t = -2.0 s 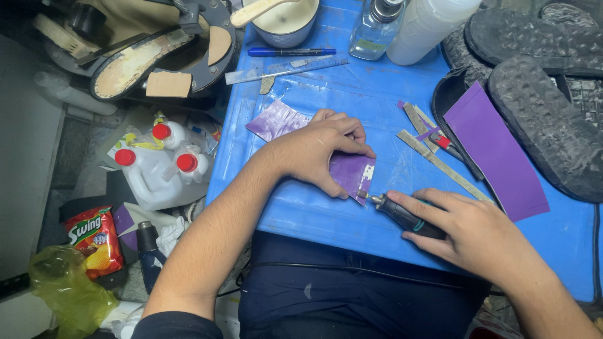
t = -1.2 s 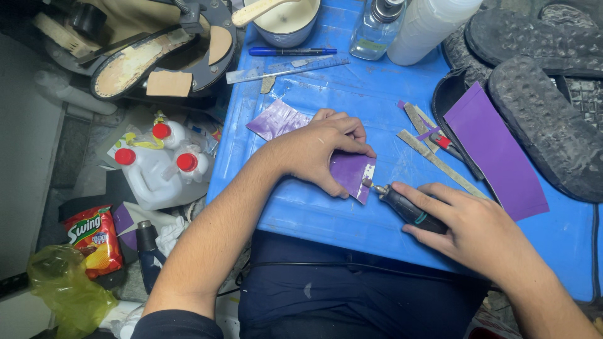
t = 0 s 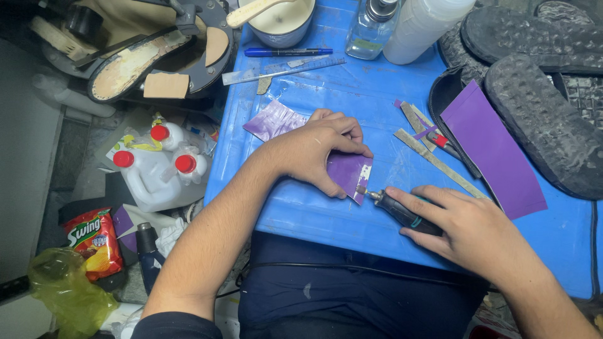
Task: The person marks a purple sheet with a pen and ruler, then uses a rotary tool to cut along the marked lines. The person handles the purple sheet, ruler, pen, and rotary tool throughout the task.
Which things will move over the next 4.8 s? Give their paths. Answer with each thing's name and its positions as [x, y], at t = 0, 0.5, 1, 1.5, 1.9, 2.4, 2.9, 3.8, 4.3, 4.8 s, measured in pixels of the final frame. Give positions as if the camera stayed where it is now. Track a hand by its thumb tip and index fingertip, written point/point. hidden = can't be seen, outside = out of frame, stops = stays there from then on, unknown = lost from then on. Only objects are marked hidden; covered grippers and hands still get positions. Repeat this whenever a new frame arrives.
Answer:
purple sheet with sanded edge: [285, 123] [285, 123] [285, 123] [285, 123] [284, 124] [284, 125] [298, 133] [292, 124] stops
black rotary tool: [405, 212] [407, 209] [405, 205] [407, 205] [407, 208] [405, 217] [422, 207] [416, 213] stops
left hand: [335, 200]/[369, 159] [335, 200]/[369, 158] [335, 200]/[369, 159] [335, 200]/[369, 160] [336, 200]/[369, 158] [336, 200]/[370, 157] [352, 192]/[355, 169] [357, 196]/[352, 165] stops
right hand: [401, 236]/[383, 187] [402, 232]/[384, 184] [403, 228]/[387, 180] [404, 228]/[387, 180] [402, 231]/[386, 183] [399, 241]/[382, 192] [414, 234]/[409, 181] [409, 239]/[392, 187] stops

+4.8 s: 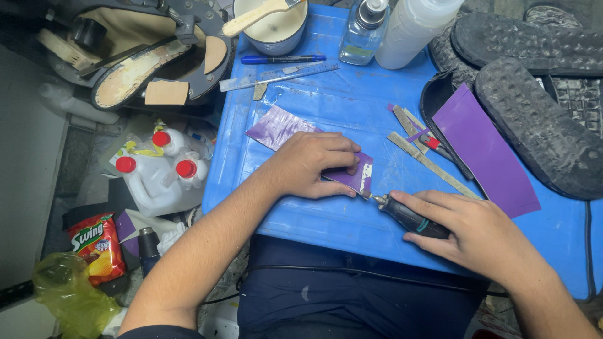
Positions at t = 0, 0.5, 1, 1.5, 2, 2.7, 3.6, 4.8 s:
purple sheet with sanded edge: [286, 130] [287, 128] [287, 129] [288, 128] [287, 129] [287, 129] [286, 129] [305, 125]
black rotary tool: [411, 217] [414, 207] [412, 205] [413, 211] [411, 205] [412, 204] [411, 209] [420, 203]
left hand: [352, 198]/[346, 169] [354, 197]/[347, 169] [352, 199]/[346, 170] [353, 198]/[345, 170] [352, 198]/[346, 171] [351, 199]/[345, 171] [348, 200]/[344, 172] [341, 177]/[345, 164]
right hand: [402, 243]/[386, 191] [403, 231]/[395, 182] [405, 229]/[390, 178] [406, 235]/[389, 185] [407, 228]/[393, 179] [412, 228]/[394, 178] [404, 232]/[386, 184] [411, 229]/[410, 176]

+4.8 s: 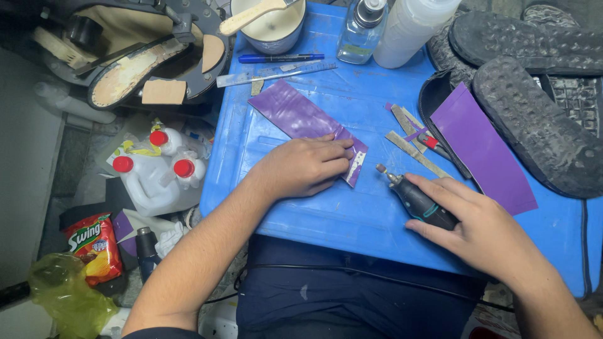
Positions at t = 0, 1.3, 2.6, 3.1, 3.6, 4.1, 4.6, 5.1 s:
black rotary tool: [418, 202] [399, 199] [395, 203] stops
right hand: [410, 227]/[408, 174] [388, 225]/[379, 173] [385, 228]/[378, 176] [384, 229]/[375, 177] [385, 231]/[377, 179] stops

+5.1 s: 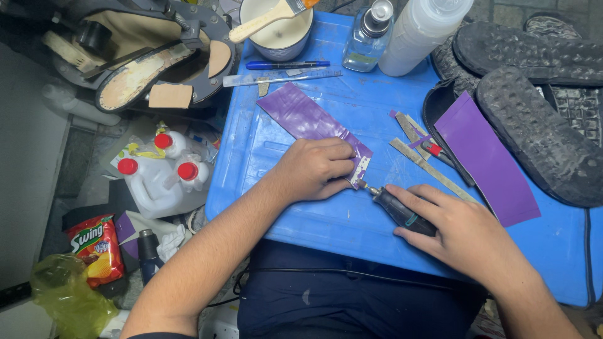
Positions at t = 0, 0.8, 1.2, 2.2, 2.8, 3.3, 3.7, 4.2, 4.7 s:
right hand: [393, 236]/[385, 186] [392, 236]/[386, 185] [389, 238]/[380, 187] [390, 239]/[379, 190] [390, 236]/[382, 187] [392, 236]/[384, 185] [391, 234]/[384, 182] [391, 236]/[379, 184] [397, 224]/[386, 175]

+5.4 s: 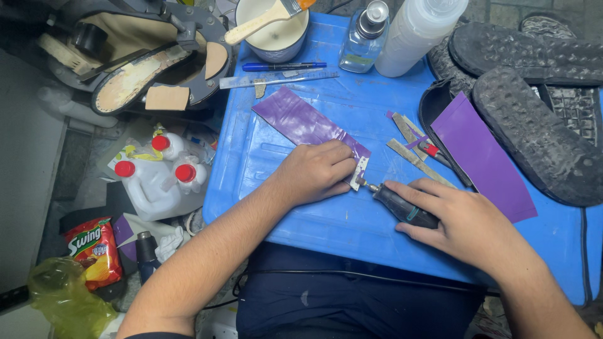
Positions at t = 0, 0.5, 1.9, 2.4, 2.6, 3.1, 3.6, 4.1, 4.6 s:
black rotary tool: [403, 207] [404, 210] [406, 204] [404, 205] [405, 202] [405, 200] [403, 201] [405, 203] [410, 196]
right hand: [394, 233]/[381, 180] [395, 233]/[382, 183] [398, 230]/[383, 180] [396, 231]/[382, 179] [397, 225]/[385, 176] [397, 225]/[384, 175] [397, 227]/[383, 177] [398, 229]/[382, 179] [403, 220]/[393, 171]

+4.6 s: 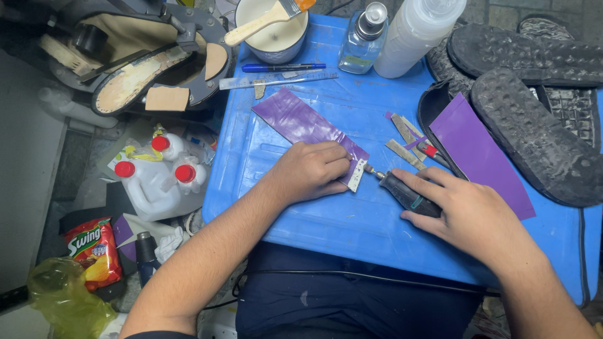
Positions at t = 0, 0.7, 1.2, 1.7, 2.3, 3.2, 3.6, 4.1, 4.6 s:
purple sheet with sanded edge: [306, 128] [306, 127] [306, 127] [306, 127] [305, 127] [296, 122] [283, 134] stops
black rotary tool: [408, 196] [403, 197] [400, 196] [400, 203] [402, 212] [403, 209] [401, 202] [398, 200] [395, 204]
left hand: [346, 188]/[340, 171] [349, 201]/[341, 171] [348, 201]/[341, 171] [348, 202]/[340, 170] [346, 199]/[333, 173] [345, 182]/[351, 166] [346, 178]/[349, 164] stops
right hand: [400, 219]/[391, 171] [398, 220]/[384, 171] [393, 219]/[380, 170] [393, 228]/[377, 177] [396, 236]/[379, 185] [396, 231]/[384, 184] [396, 225]/[380, 177] [394, 221]/[377, 177] [393, 226]/[376, 179]

